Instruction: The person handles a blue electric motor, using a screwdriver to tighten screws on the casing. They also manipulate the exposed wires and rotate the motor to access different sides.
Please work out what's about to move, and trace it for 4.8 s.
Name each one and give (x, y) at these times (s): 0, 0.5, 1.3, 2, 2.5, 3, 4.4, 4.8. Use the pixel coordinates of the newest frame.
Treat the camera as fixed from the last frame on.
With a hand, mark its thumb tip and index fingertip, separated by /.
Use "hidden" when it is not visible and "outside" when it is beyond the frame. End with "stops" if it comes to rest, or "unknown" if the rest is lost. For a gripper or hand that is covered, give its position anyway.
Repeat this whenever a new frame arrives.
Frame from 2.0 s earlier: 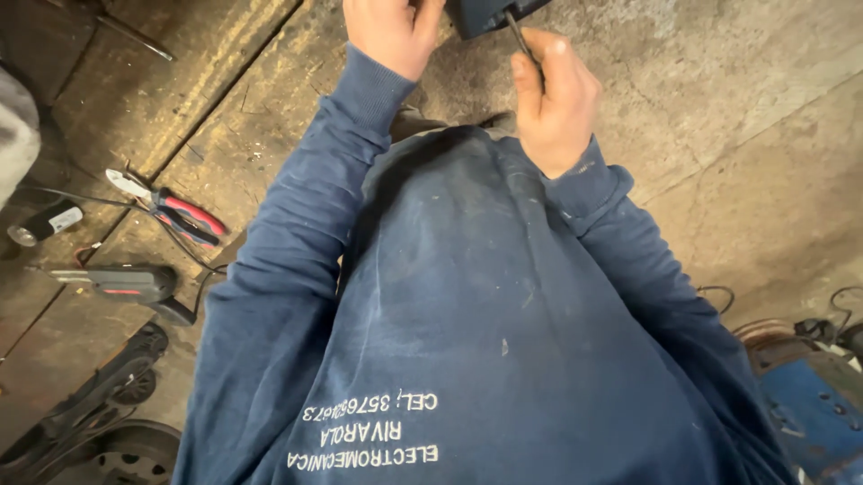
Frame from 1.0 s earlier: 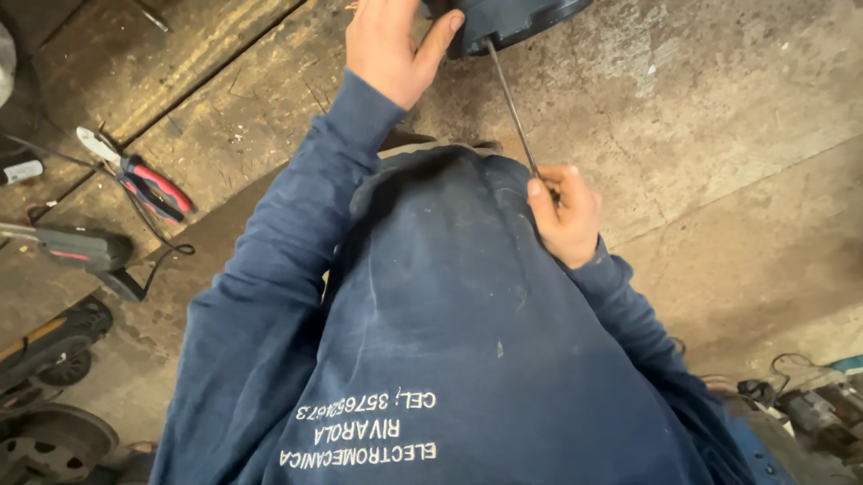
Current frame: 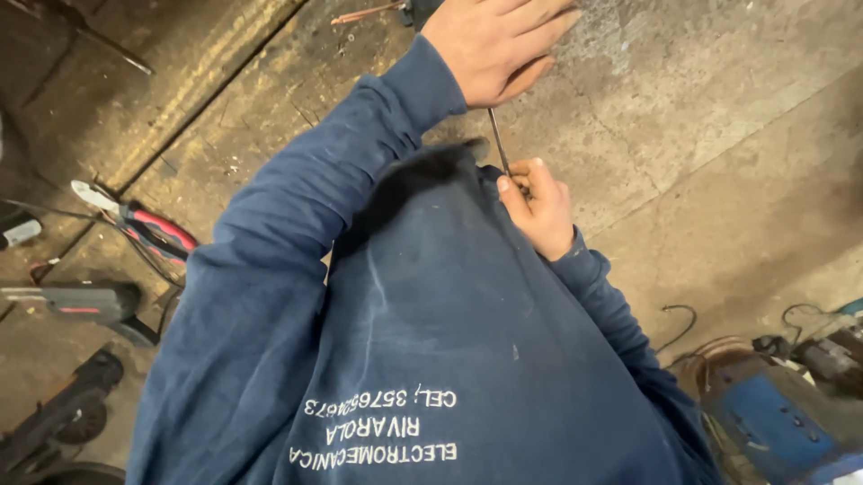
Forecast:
blue electric motor: (423, 11) (420, 1) outside outside outside outside outside outside
long thin metal bolt: (496, 135) (504, 129) (526, 174) (398, 61) (431, 26) (430, 13) (435, 22) (436, 28)
left hand: (534, 59)/(564, 18) (522, 69)/(560, 11) (522, 151)/(539, 112) (417, 61)/(429, 52) (477, 39)/(410, 16) (478, 17)/(420, 6) (480, 25)/(421, 16) (483, 33)/(409, 15)
right hand: (502, 178)/(512, 171) (513, 176)/(523, 168) (534, 188)/(529, 175) (648, 10)/outside outside outside outside outside

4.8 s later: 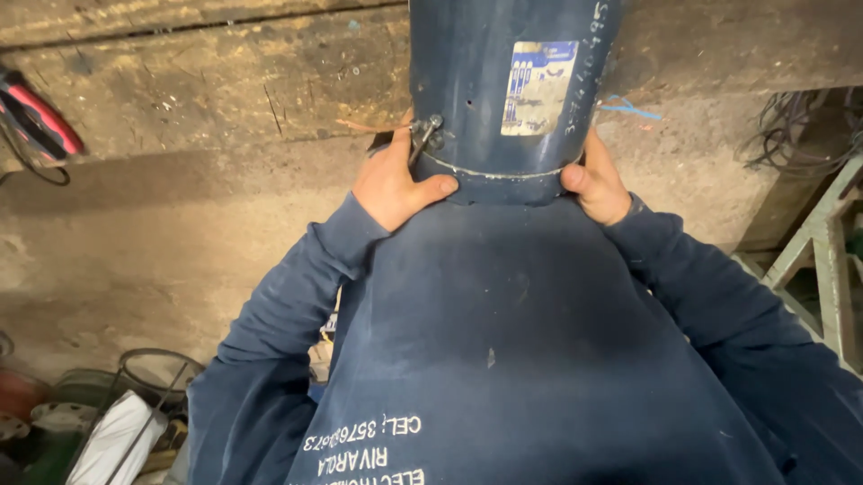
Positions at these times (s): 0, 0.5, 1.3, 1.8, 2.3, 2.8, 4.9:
blue electric motor: (507, 92) (502, 101) (509, 113) (450, 172) (450, 172) (450, 172) hidden
long thin metal bolt: (422, 143) (418, 138) (397, 170) (394, 220) (452, 235) (437, 228) (438, 210)
left hand: (454, 183)/(408, 108) (449, 180)/(412, 107) (401, 196)/(393, 144) (424, 267)/(430, 253) (446, 268)/(450, 264) (428, 256)/(428, 255) unknown
right hand: (572, 172)/(551, 106) (570, 172)/(544, 109) (561, 195)/(581, 138) (447, 279)/(455, 275) (456, 288)/(453, 284) (443, 287)/(442, 282) (432, 245)/(428, 248)

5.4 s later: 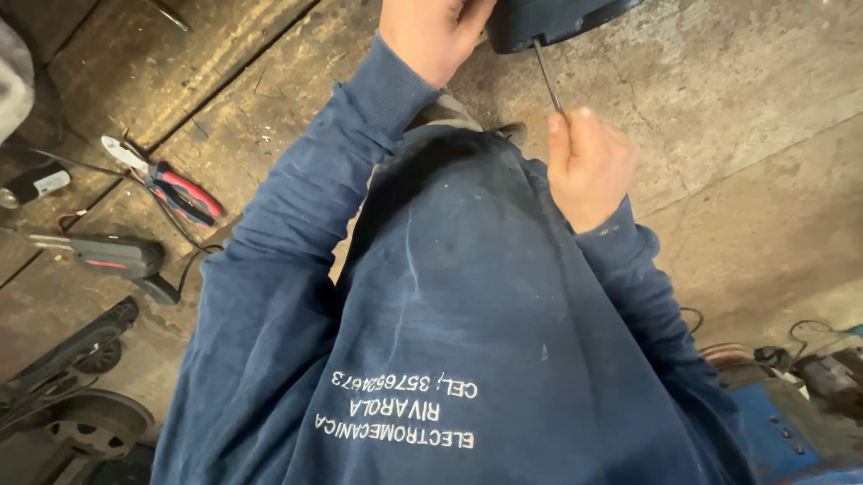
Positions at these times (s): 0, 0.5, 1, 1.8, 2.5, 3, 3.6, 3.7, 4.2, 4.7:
blue electric motor: hidden (562, 14) outside outside outside outside outside outside outside outside
long thin metal bolt: (547, 78) (534, 47) (536, 60) (515, 82) (528, 57) (531, 61) (522, 55) (524, 58) (506, 69) hidden
right hand: (552, 110)/(561, 123) (536, 53)/(537, 66) (539, 65)/(546, 68) (517, 87)/(527, 106) (511, 58)/(539, 84) (532, 79)/(550, 88) (523, 65)/(540, 84) (520, 66)/(538, 87) (502, 71)/(516, 94) (507, 67)/(521, 79)

